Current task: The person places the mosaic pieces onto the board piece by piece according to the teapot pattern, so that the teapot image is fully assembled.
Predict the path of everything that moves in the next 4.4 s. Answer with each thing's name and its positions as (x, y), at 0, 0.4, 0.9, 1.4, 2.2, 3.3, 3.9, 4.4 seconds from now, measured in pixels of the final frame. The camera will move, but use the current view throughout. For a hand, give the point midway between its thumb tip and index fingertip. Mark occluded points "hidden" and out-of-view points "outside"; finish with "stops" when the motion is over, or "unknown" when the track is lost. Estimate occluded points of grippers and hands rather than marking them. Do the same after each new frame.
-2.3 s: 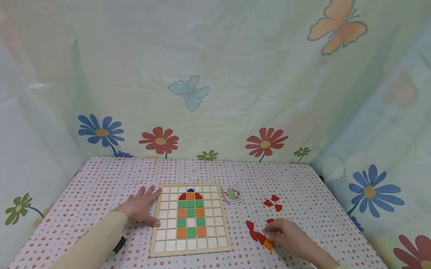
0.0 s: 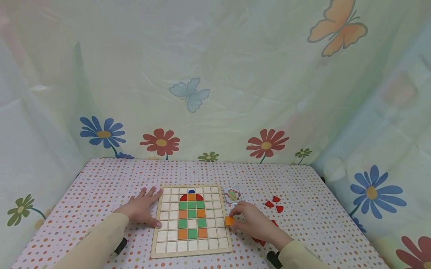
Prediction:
orange square tile: (229, 222) (203, 222) (193, 223) stops
right hand: (239, 224) (213, 224) (204, 225) (204, 225) (204, 226) (203, 223) (203, 222) (233, 213)

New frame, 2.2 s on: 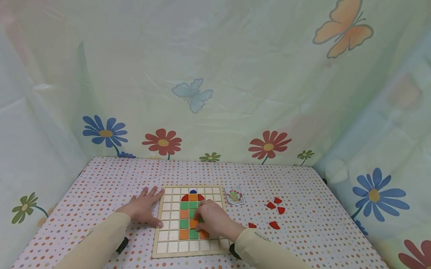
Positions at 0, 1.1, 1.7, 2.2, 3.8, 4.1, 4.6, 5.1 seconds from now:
right hand: (205, 227) (204, 223) (205, 222) (234, 214) (282, 224) (282, 224) (277, 224) (276, 222)

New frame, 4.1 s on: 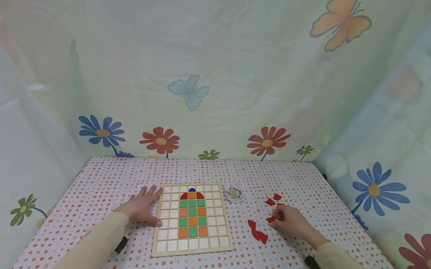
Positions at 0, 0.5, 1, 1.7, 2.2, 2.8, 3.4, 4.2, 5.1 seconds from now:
red quarter-circle tile: (271, 220) (267, 217) (266, 218) (253, 212) (229, 203) (211, 201) (209, 204) stops
right hand: (281, 220) (276, 221) (275, 219) (261, 215) (237, 205) (221, 202) (219, 204) (222, 204) (262, 220)

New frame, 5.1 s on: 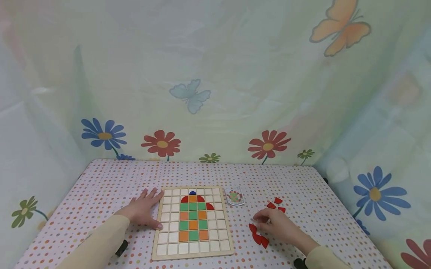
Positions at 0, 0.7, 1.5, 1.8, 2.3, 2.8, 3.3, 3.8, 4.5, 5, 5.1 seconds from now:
red quarter-circle tile: (282, 209) (282, 209) (281, 210) (279, 212) (273, 212) (238, 213) (221, 214) stops
right hand: (263, 223) (272, 240) (291, 212) (289, 212) (281, 212) (247, 216) (231, 216) (229, 216) (233, 217) (240, 215) (247, 215)

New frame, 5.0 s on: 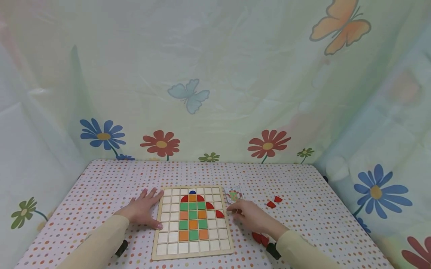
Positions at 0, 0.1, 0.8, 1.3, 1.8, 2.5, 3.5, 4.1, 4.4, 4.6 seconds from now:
red quarter-circle tile: (253, 228) (253, 228) (252, 226) (250, 225) (249, 224) (247, 225) (243, 231) (239, 236) stops
right hand: (240, 214) (247, 214) (262, 227) (261, 228) (259, 226) (258, 225) (255, 230) (252, 239) (247, 237) (249, 240)

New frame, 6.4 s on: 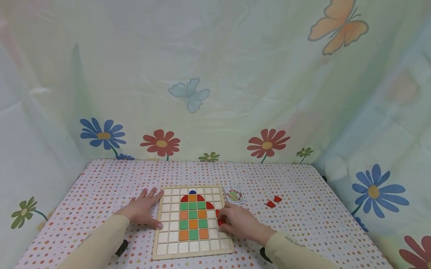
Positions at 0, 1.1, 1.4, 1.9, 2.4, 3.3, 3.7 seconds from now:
red quarter-circle tile: (257, 237) (257, 237) (257, 237) (257, 237) (254, 237) (251, 239) (245, 236)
right hand: (229, 225) (235, 224) (251, 224) (269, 236) (263, 240) (260, 241) (254, 238)

